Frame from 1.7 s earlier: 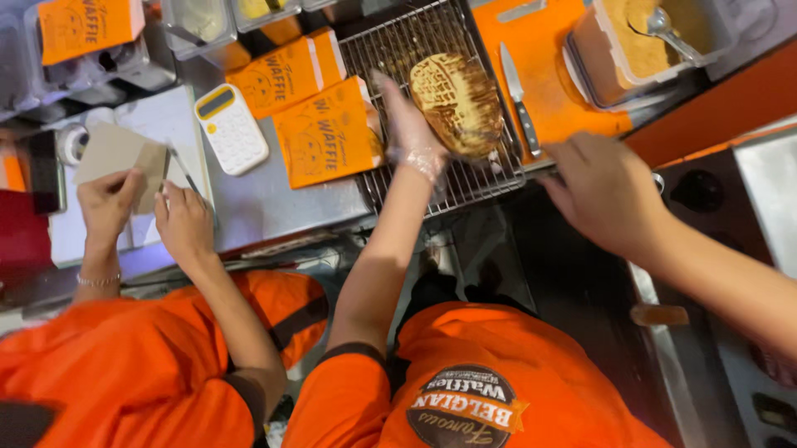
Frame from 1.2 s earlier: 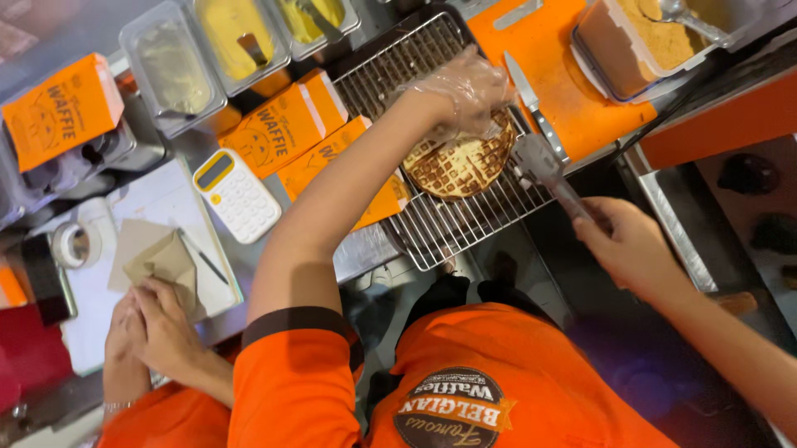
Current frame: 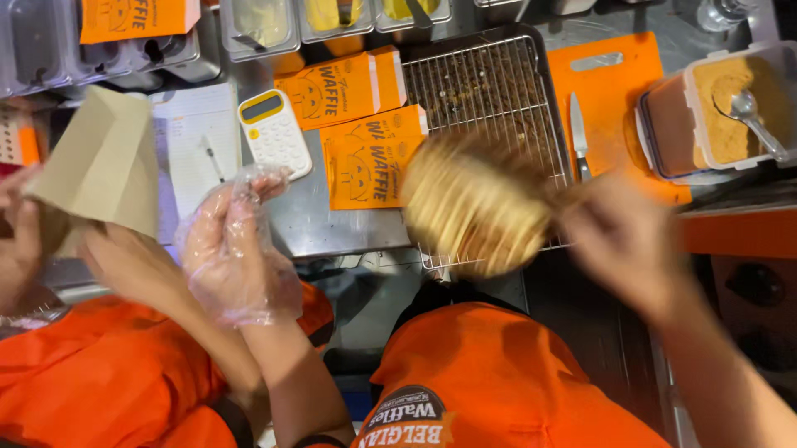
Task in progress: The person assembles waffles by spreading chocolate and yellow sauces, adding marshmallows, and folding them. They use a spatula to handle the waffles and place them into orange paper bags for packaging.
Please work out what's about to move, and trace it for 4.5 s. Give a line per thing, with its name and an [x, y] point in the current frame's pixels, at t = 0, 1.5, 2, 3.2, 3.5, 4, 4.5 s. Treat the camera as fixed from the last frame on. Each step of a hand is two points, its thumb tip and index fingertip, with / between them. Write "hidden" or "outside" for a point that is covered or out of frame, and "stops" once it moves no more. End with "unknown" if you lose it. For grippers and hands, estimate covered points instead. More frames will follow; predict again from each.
round waffle: [476, 205] [502, 199] [476, 239] [519, 213] [743, 71] [698, 71] [503, 167]
metal tongs: [542, 193] [563, 162] [518, 214] [538, 221] [733, 111] [656, 114] [600, 184]
left hand: [250, 200]/[255, 186] [515, 172]/[508, 127] [295, 170]/[303, 156] [494, 203]/[497, 175] [343, 119]/[339, 92] [416, 168]/[395, 128] [477, 142]/[458, 126]
right hand: [568, 214]/[570, 204] [583, 194]/[588, 171] [546, 233]/[559, 222] [540, 243]/[548, 215] [671, 137]/[689, 138] [651, 161]/[667, 164] [622, 219]/[640, 196]

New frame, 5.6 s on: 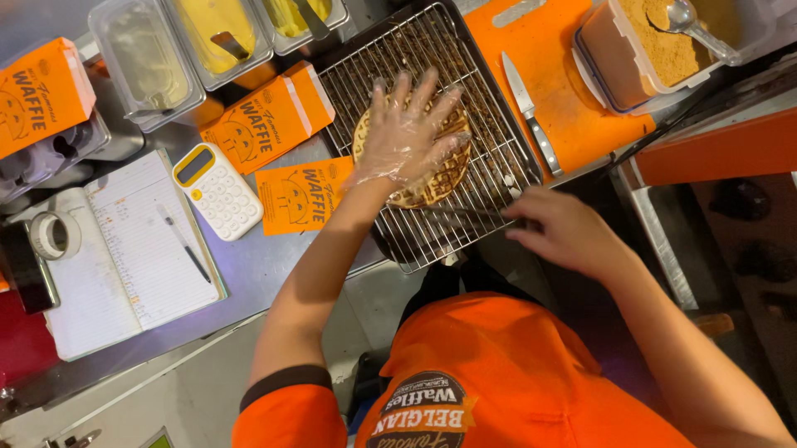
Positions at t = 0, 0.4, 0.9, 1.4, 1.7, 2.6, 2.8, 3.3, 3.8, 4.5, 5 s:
round waffle: [415, 147] [415, 147] [415, 147] [415, 147] [415, 147] [524, 117] [461, 126] [452, 106] [408, 138] [389, 157] [337, 178]
metal tongs: [479, 218] [531, 152] [522, 158] [510, 178] [504, 177] [588, 161] [500, 171] [483, 129] [463, 154] [548, 75] [564, 95]
orange paper waffle bag: [305, 195] [305, 195] [305, 195] [327, 239] [327, 229] [302, 237] stops
metal spatula with yellow spread: [311, 19] [311, 19] [311, 19] [311, 19] [311, 19] [311, 19] [311, 19] [311, 19] [311, 19] [311, 19] outside
left hand: [462, 133]/[458, 85] [455, 136]/[456, 78] [436, 113]/[432, 96] [329, 226]/[325, 214] [312, 200]/[310, 198] [323, 96]/[338, 61] [205, 87]/[220, 65] [380, 161]/[357, 109] [350, 89]/[388, 76] [336, 141]/[379, 131] [324, 197]/[309, 165]
right hand: [515, 235]/[514, 216] [557, 187]/[569, 173] [535, 197]/[550, 182] [527, 211]/[531, 204] [517, 205]/[519, 200] [563, 177]/[573, 166] [495, 196]/[507, 197] [492, 180]/[506, 180] [475, 184]/[479, 183] [548, 112]/[578, 90] outside

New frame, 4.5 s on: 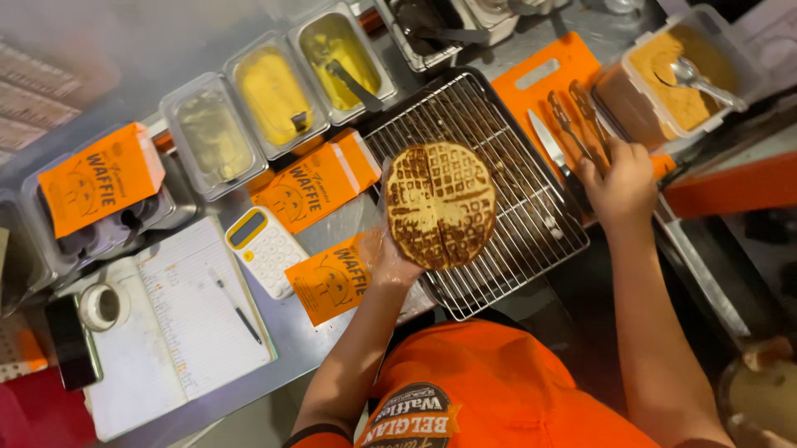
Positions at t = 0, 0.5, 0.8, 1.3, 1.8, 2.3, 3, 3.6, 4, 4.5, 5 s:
round waffle: [440, 205] [394, 226] [367, 243] [364, 234] [362, 222] [456, 173] [487, 187] stops
metal tongs: [582, 128] [604, 142] stops
metal spatula with yellow spread: [354, 86] [337, 74] [324, 69] [311, 68] [379, 61] [523, 177] [531, 177] [492, 243] [524, 218] [512, 223] [503, 257]
left hand: [392, 194]/[430, 183] [385, 243]/[368, 216] [318, 248]/[343, 225] [319, 240]/[347, 221] [314, 228]/[336, 204] [402, 122]/[443, 126] [473, 152]/[481, 121] stops
right hand: [584, 159]/[611, 139] [379, 80]/[372, 72] [379, 119]/[360, 93] [345, 75]/[349, 70] [411, 47]/[406, 41] [562, 204]/[557, 190] [558, 212]/[553, 195] [526, 284]/[518, 261] [563, 264]/[551, 237] [546, 267]/[539, 246] [547, 300]/[536, 277]

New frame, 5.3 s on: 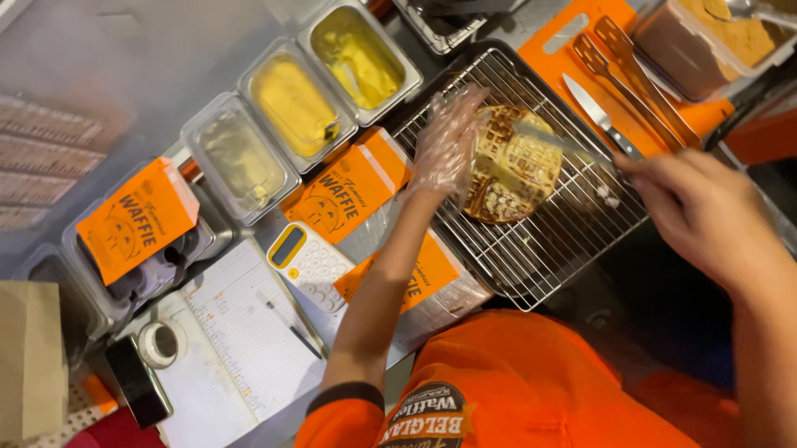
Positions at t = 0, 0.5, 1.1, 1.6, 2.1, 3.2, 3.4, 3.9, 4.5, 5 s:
round waffle: [507, 163] [507, 163] [507, 163] [507, 163] [507, 163] [514, 159] [505, 132] [470, 113] [470, 113] [474, 106]
metal spatula with yellow spread: [567, 146] [410, 64] [551, 197] [551, 221] [565, 220] [377, 45] stops
metal spatula coated with chocolate: [470, 8] [470, 8] [470, 8] [470, 8] [470, 8] [470, 8] [470, 8] outside outside outside
left hand: [478, 111]/[475, 86] [398, 142]/[391, 120] [471, 150]/[462, 121] [481, 147]/[482, 112] [479, 149]/[484, 110] [496, 143]/[482, 130] [505, 98]/[536, 70] [549, 181]/[559, 152] [490, 174]/[492, 157] [521, 179]/[526, 154]
right hand: [640, 187]/[624, 163] [436, 40]/[427, 36] [611, 224]/[599, 207] [584, 269]/[581, 247] [607, 272]/[593, 246] outside outside outside outside outside

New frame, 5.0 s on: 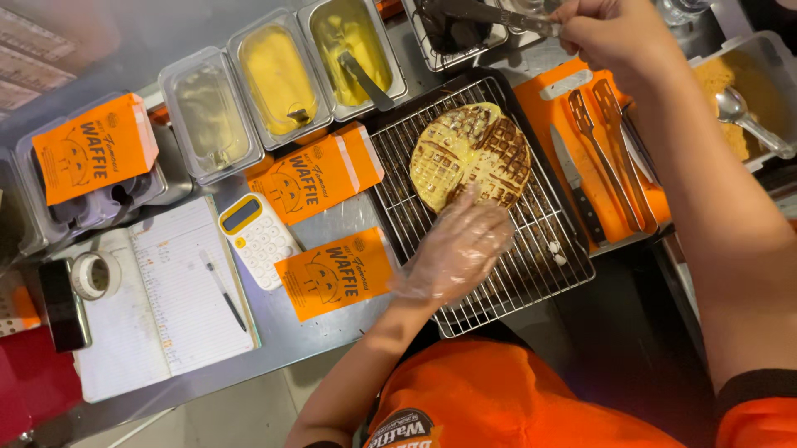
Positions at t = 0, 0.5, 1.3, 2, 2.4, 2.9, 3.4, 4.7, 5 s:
round waffle: [471, 159] [480, 143] [497, 149] stops
metal spatula coated with chocolate: [501, 16] [569, 62] [569, 175] [576, 140] [564, 175] [561, 147] [525, 214] [574, 220] [581, 215]
left hand: [500, 245]/[510, 223] [500, 201]/[523, 182] [481, 210]/[498, 190] [470, 207]/[496, 188] [473, 206]/[495, 190] [472, 205]/[477, 191] [462, 200]/[465, 198] [444, 198]/[445, 186] [437, 167]/[432, 159]
right hand: [564, 29]/[561, 30] [595, 87]/[585, 81] [584, 205]/[575, 185] [589, 170]/[581, 145] [588, 210]/[585, 187] [587, 181]/[577, 157] [555, 241]/[542, 216] [603, 262]/[586, 230] [605, 252]/[589, 222]

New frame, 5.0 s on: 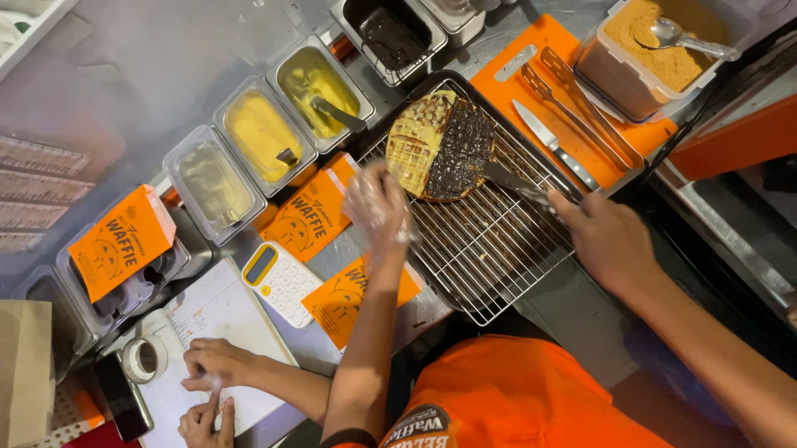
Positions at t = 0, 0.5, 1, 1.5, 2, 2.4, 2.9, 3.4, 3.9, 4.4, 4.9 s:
round waffle: [440, 146] [439, 151] [470, 152] [467, 160] [449, 153] [449, 153] [449, 153] [449, 153] [457, 129] [428, 155] [432, 188]
metal tongs: [582, 109] [582, 109] [582, 109] [582, 109] [582, 109] [582, 109] [582, 109] [560, 101] [545, 98] [557, 131] [510, 184]
metal spatula coated with chocolate: [521, 188] [532, 203] [576, 176] [444, 86] hidden hidden hidden hidden hidden hidden hidden
left hand: [396, 175]/[390, 169] [380, 135]/[377, 144] [471, 182]/[477, 160] [487, 193]/[477, 125] [483, 190]/[458, 133] [426, 296]/[393, 257] [407, 361]/[395, 340] [407, 205]/[404, 202] [485, 137]/[443, 109] [441, 155]/[431, 129] [439, 190]/[443, 165]
right hand: [574, 218]/[550, 193] [577, 223]/[566, 220] [626, 209]/[610, 197] [513, 102]/[502, 99] unknown

